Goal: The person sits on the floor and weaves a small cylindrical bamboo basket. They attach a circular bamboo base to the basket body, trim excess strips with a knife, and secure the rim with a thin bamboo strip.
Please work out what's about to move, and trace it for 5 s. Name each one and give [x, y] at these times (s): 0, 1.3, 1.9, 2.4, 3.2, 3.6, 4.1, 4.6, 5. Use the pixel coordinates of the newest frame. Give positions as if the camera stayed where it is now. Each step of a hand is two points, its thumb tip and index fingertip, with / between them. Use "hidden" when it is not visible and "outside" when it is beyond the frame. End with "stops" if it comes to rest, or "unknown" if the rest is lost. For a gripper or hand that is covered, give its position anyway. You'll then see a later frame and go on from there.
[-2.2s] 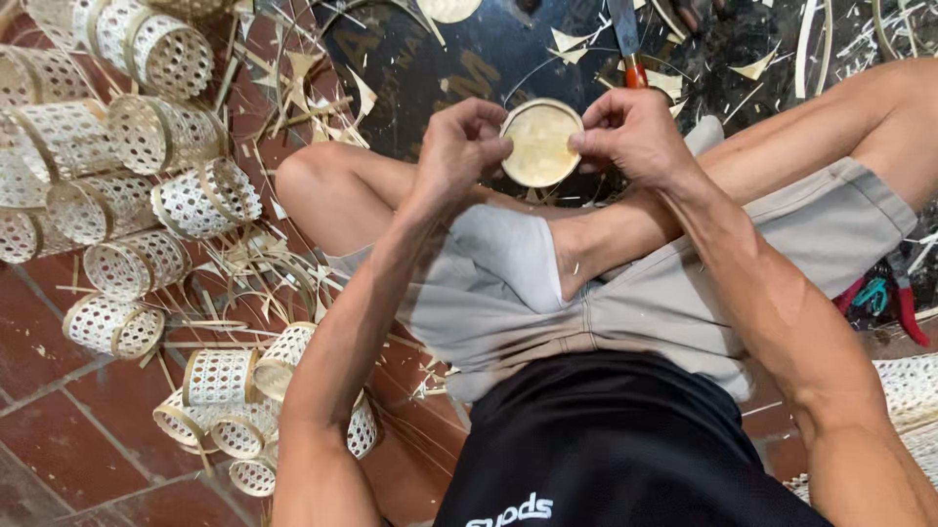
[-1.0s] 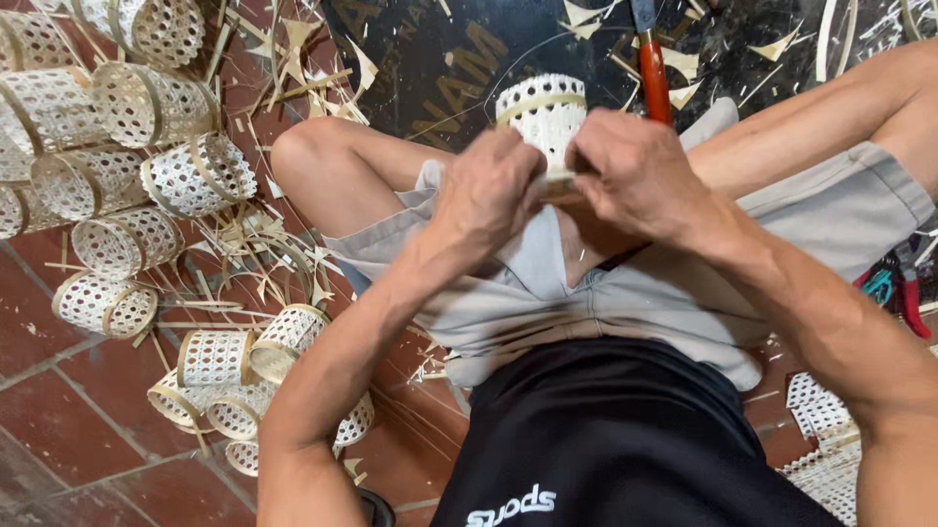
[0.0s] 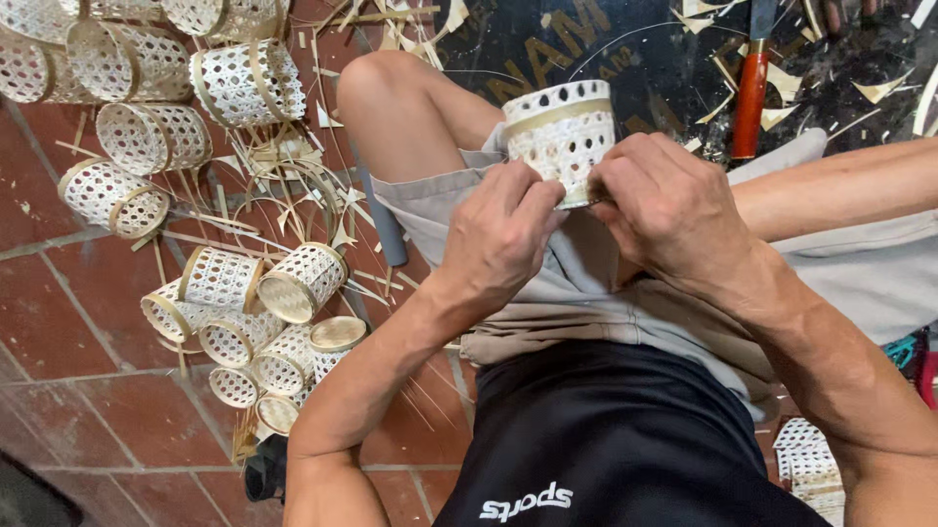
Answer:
small woven bamboo basket: [560, 142] [554, 130] [511, 137] [485, 124] [514, 42] [642, 33] [653, 22] [654, 27] [661, 15]
knife with red handle: [755, 62] [755, 62] [755, 62] [755, 62] [755, 62] [755, 62] outside [698, 15] [696, 32]
left hand: [560, 217]/[557, 196] [534, 199]/[532, 177] [507, 210]/[502, 194] [474, 186]/[484, 155] outside [580, 31]/outside [609, 40]/outside [614, 30]/outside [625, 76]/outside
right hand: [602, 209]/[607, 188] [595, 191]/[605, 163] [547, 202]/[542, 184] [527, 164]/[535, 151] [584, 25]/[572, 3] [736, 43]/[746, 37] [787, 73]/[824, 45] [705, 103]/[742, 36] [709, 107]/[745, 49]

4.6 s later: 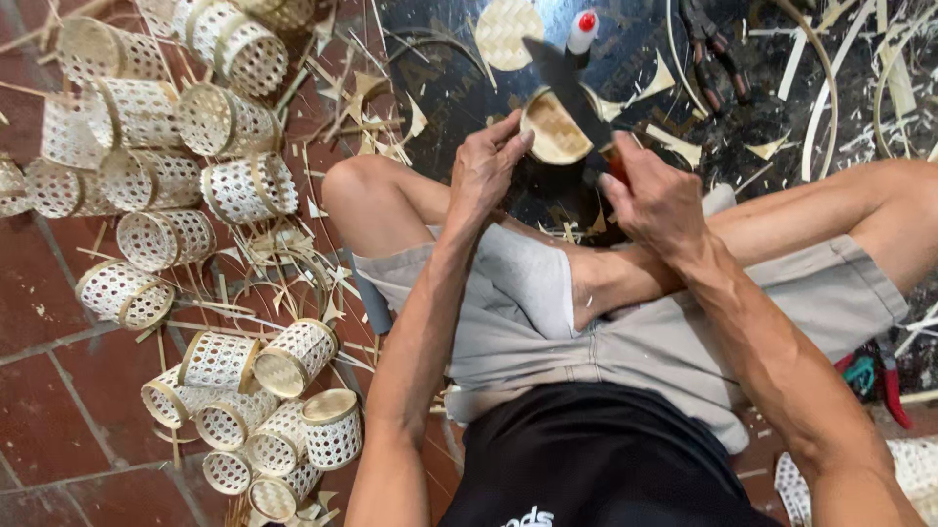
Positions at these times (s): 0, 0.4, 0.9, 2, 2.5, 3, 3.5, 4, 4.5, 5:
small woven bamboo basket: [558, 126] [563, 117] [563, 117] [561, 187] [538, 175] [548, 174] [543, 162] [529, 247] [551, 178] [550, 174]
knife with red handle: [585, 117] [587, 128] [561, 151] [628, 117] [614, 138] [588, 146] [603, 113] [594, 132] [618, 132] [575, 110]
left hand: [527, 131]/[514, 108] [544, 161]/[513, 92] [540, 174]/[515, 102] [536, 179]/[519, 179] [516, 164]/[503, 165] [519, 177]/[512, 176] [489, 174]/[489, 165] [483, 212]/[484, 179] [496, 179]/[493, 151] [523, 220]/[550, 124]
right hand: [605, 177]/[618, 129] [610, 179]/[623, 137] [591, 206]/[598, 164] [649, 177]/[665, 137] [636, 190]/[647, 150] [622, 191]/[622, 154] [635, 165]/[639, 139] [641, 166]/[619, 146] [592, 164]/[589, 139] [586, 135]/[595, 116]

